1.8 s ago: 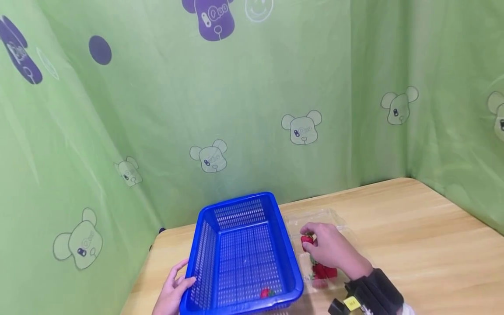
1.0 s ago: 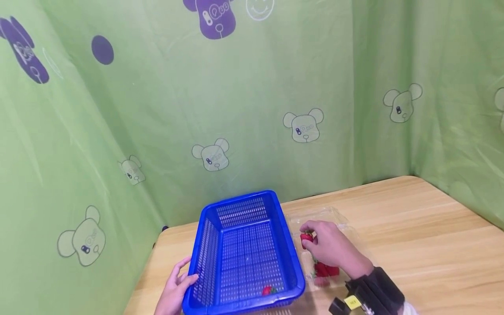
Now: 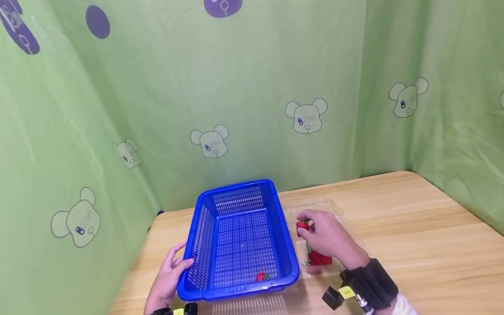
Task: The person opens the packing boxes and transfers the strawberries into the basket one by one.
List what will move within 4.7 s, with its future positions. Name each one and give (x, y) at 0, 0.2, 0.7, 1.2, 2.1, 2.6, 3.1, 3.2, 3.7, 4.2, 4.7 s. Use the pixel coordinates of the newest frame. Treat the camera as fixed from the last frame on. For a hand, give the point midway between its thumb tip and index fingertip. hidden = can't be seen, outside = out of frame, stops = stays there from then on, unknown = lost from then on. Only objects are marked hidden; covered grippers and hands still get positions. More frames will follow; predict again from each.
large red strawberry: (302, 227) (302, 227) (300, 228) (297, 229) (291, 232) (287, 236) (284, 239) (283, 239) (282, 240) (280, 243) (278, 245)
right hand: (310, 224) (310, 224) (308, 224) (306, 225) (299, 229) (296, 231) (291, 235) (291, 236) (290, 238) (287, 240) (286, 242)

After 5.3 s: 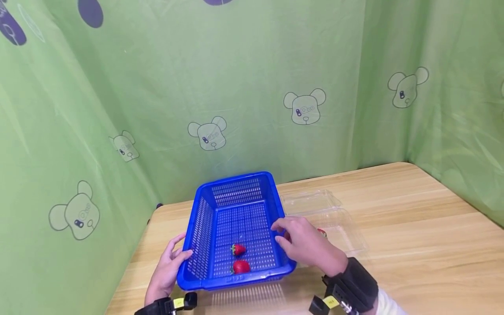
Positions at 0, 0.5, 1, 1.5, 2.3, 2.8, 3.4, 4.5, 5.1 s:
right hand: (285, 232) (288, 230) (293, 226) (300, 222) (307, 222) (309, 226) (311, 231) (317, 241) (319, 244)

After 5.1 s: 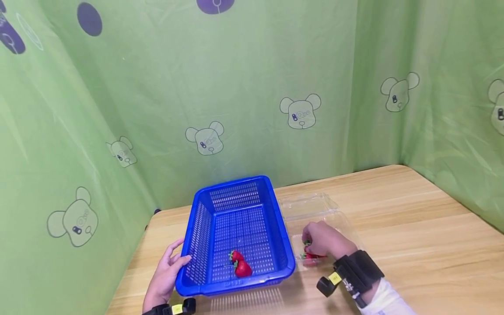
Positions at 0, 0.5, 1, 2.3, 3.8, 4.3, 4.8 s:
red strawberry with green leaves: (309, 246) (308, 246) (309, 247) (306, 234) (305, 232) stops
right hand: (317, 246) (319, 247) (319, 249) (313, 238) (311, 236) stops

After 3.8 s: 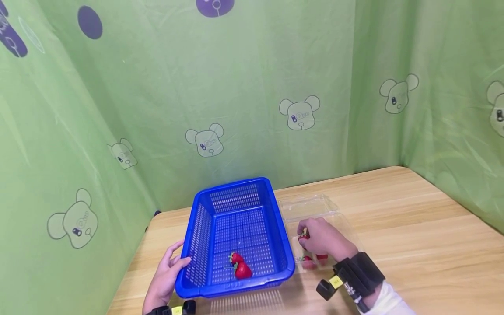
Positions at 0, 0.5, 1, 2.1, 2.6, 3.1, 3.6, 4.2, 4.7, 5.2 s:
right hand: (311, 238) (310, 236) (309, 235) (310, 234) (309, 235) (309, 233) (309, 231) (308, 229) stops

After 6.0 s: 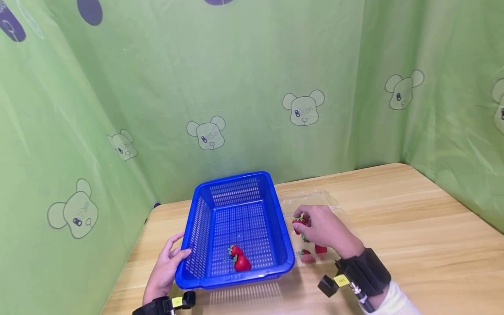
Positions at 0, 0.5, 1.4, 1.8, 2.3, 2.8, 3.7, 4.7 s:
red strawberry with green leaves: (301, 221) (300, 222) (291, 222) (287, 224) (284, 224) (281, 225) (277, 228) (215, 237)
right hand: (305, 221) (304, 221) (297, 221) (293, 223) (291, 224) (288, 225) stops

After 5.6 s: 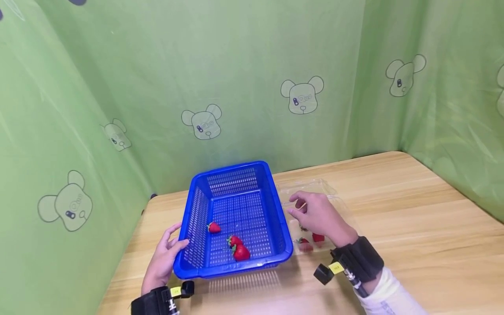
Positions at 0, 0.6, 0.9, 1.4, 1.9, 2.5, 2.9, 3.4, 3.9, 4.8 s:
small red strawberry: hidden hidden hidden hidden (316, 218) (317, 219) (316, 218) (315, 213) (314, 211) (311, 207)
right hand: (300, 206) (307, 206) (311, 206) (318, 211) (320, 218) (325, 222) (323, 219) (321, 217) (319, 214) (316, 211)

